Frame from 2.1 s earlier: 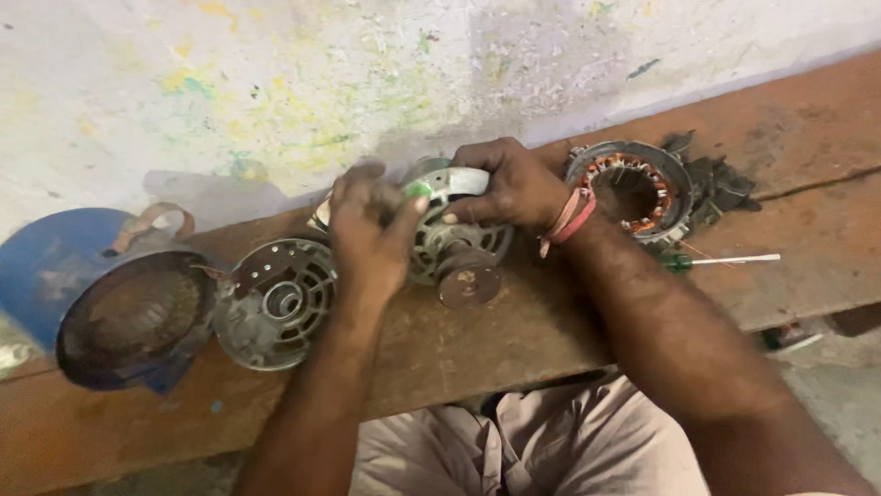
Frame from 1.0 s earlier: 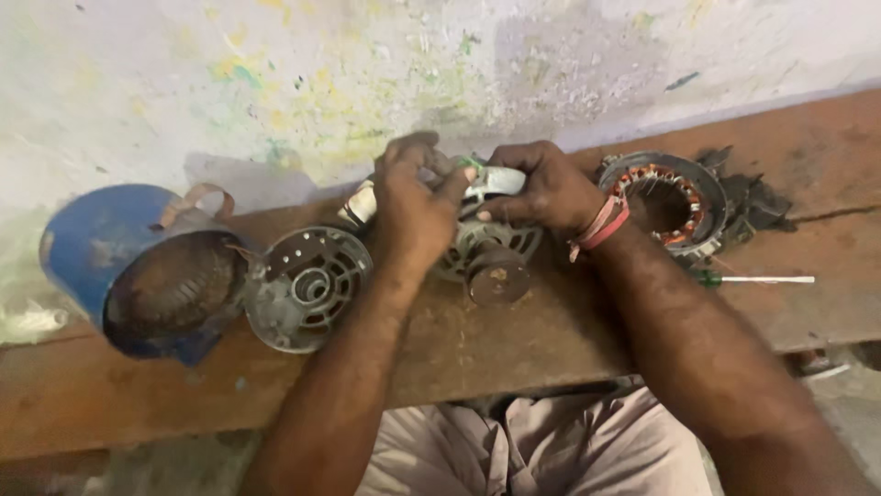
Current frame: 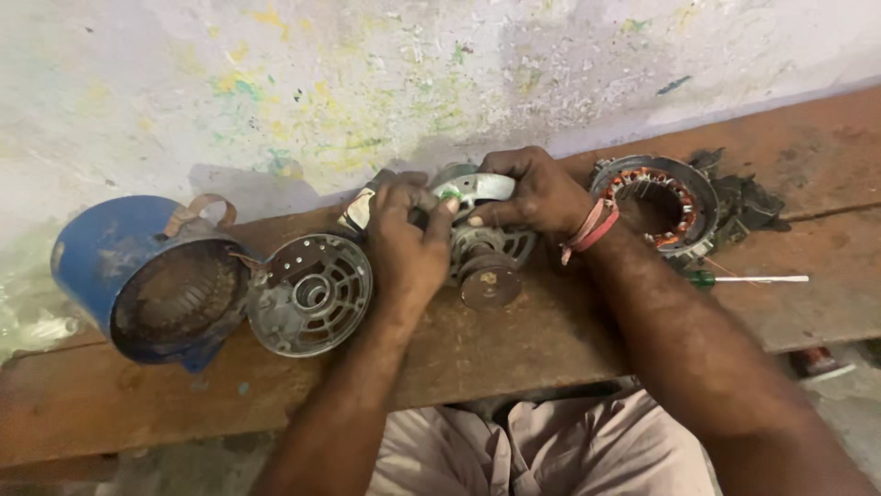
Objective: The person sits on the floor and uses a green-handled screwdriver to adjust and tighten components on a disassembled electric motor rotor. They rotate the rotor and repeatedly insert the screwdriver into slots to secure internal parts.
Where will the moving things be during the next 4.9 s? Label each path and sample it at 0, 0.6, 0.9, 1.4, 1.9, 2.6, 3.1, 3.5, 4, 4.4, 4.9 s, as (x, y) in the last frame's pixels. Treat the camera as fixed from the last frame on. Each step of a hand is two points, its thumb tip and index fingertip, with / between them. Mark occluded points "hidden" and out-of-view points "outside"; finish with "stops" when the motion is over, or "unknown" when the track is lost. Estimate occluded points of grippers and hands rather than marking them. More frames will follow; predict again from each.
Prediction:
small green sandpaper piece: (449, 196) (456, 170) (450, 171) (451, 154) (516, 121) (525, 121) (554, 107) (508, 188) (526, 220) (539, 232) hidden
left hand: (451, 197)/(432, 200) (454, 178)/(436, 182) (450, 178)/(424, 160) (451, 148)/(438, 158) (511, 121)/(502, 124) (490, 231)/(472, 168) (483, 217)/(475, 172) (462, 183)/(477, 177) (461, 184)/(474, 178) (467, 183)/(473, 173) (472, 183)/(481, 176)
right hand: (477, 223)/(479, 204) (476, 219)/(478, 204) (475, 225)/(477, 207) (477, 219)/(475, 198) (504, 172)/(506, 152) (526, 135)/(530, 134) (554, 102)/(537, 101) (497, 185)/(517, 183) (514, 214)/(522, 211) (524, 227)/(541, 223) (529, 237)/(542, 237)

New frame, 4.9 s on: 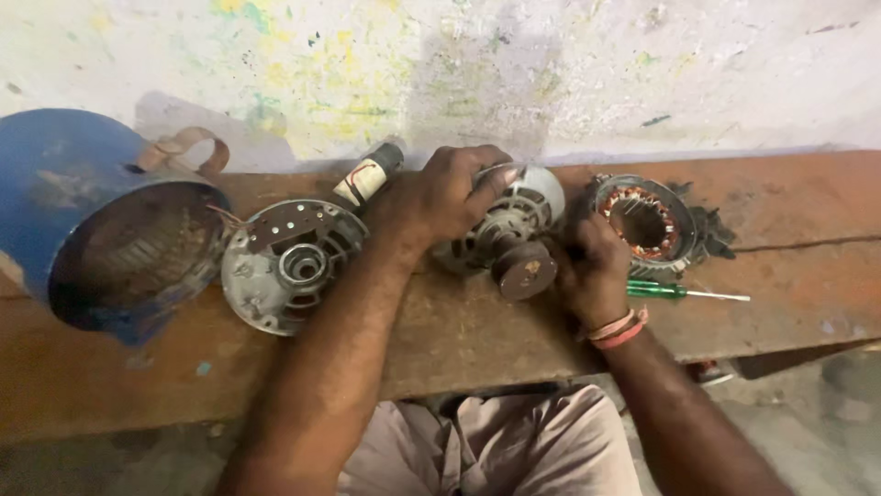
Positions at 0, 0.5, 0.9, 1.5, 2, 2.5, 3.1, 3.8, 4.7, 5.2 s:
small green sandpaper piece: hidden hidden hidden hidden hidden (561, 192) (549, 174) (526, 164) (538, 175) (551, 186)
left hand: (510, 174)/(505, 169) (509, 172)/(508, 175) (509, 173)/(507, 162) (510, 176)/(508, 167) (512, 174)/(508, 165) (506, 178)/(513, 163) (515, 177)/(522, 160) (508, 179)/(517, 164) (504, 178)/(514, 161) (504, 175)/(511, 158)
right hand: (545, 236)/(562, 237) (547, 239)/(564, 236) (544, 216)/(562, 216) (541, 247)/(558, 248) (552, 251)/(564, 250) (556, 179)/(573, 187) (547, 172)/(564, 180) (533, 170)/(551, 175) (539, 180)/(559, 186) (533, 176)/(556, 185)

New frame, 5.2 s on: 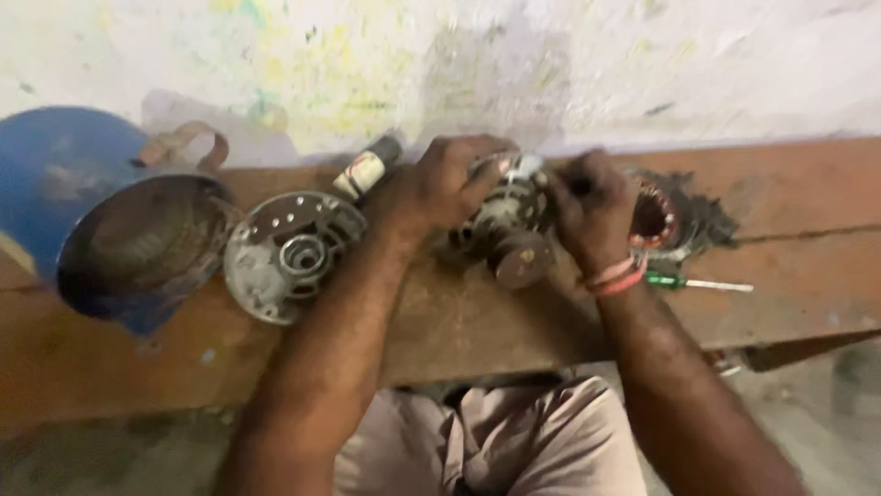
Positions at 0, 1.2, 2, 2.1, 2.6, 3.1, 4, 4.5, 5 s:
small green sandpaper piece: (545, 176) (552, 176) (558, 174) (533, 161) (527, 151) (506, 151) (521, 154) (514, 155) (523, 169)
right hand: (527, 167)/(550, 175) (557, 189)/(560, 174) (564, 179)/(559, 162) (547, 174)/(540, 156) (546, 173)/(538, 157) (532, 179)/(518, 160) (544, 174)/(533, 157) (535, 180)/(523, 165) (540, 189)/(530, 170)

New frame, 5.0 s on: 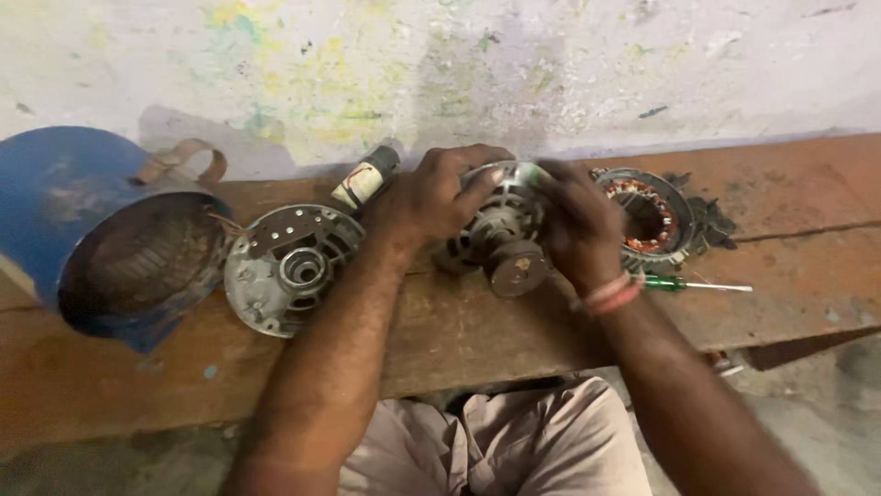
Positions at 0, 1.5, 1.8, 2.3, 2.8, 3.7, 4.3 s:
small green sandpaper piece: (530, 172) (528, 177) (546, 194) (548, 195) (575, 154) (571, 159) (567, 162)
left hand: (501, 175)/(511, 158) (503, 176)/(513, 161) (500, 177)/(509, 159) (500, 175)/(509, 159) (492, 177)/(500, 168) (519, 185)/(501, 151) (511, 190)/(497, 154)
right hand: (547, 193)/(537, 173) (546, 195)/(536, 177) (556, 203)/(543, 186) (553, 199)/(544, 180) (578, 162)/(581, 135) (569, 168)/(566, 155) (568, 171)/(565, 161)

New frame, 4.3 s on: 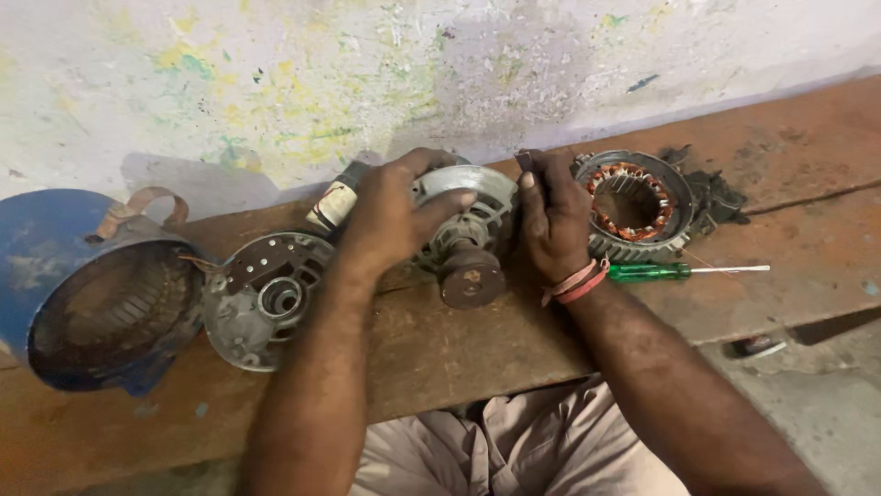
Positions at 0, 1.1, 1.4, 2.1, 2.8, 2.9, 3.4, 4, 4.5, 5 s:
small green sandpaper piece: (527, 163) (519, 153) (531, 164) (515, 182) (499, 176) (492, 169) (472, 168) (465, 170) (461, 171) (473, 177)
left hand: (468, 201)/(452, 164) (470, 197)/(462, 160) (472, 202)/(464, 157) (477, 203)/(470, 155) (474, 201)/(472, 159) (470, 200)/(468, 159) (474, 195)/(473, 151) (472, 195)/(469, 156) stops
right hand: (529, 172)/(526, 161) (524, 170)/(517, 145) (530, 171)/(531, 144) (501, 179)/(522, 181) (485, 170)/(508, 175) (490, 166)/(515, 177) (474, 174)/(506, 180) (465, 171)/(496, 171) (469, 176)/(496, 178) (465, 182)/(493, 182)

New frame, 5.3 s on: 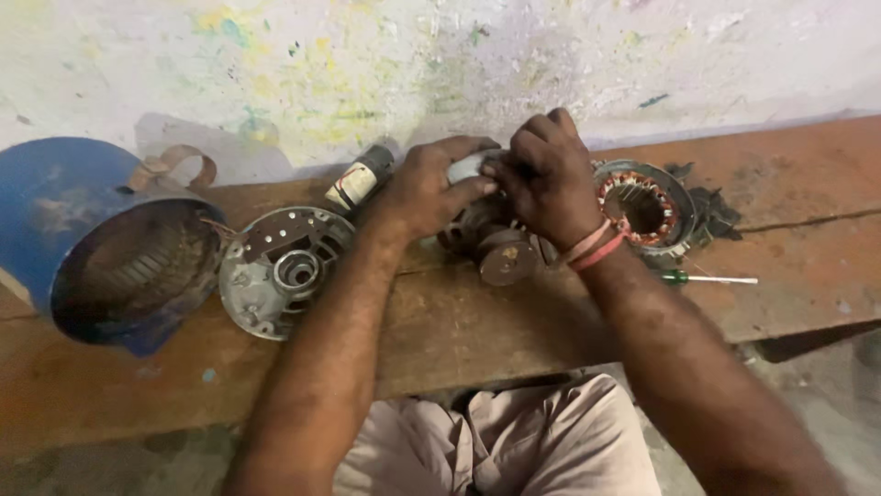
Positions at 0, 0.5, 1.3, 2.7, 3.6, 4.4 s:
small green sandpaper piece: (496, 161) (521, 168) (508, 163) (534, 173) (529, 164) (524, 160)
right hand: (502, 174)/(532, 176) (508, 158)/(535, 164) (507, 167)/(538, 174) (522, 158)/(544, 171) stops

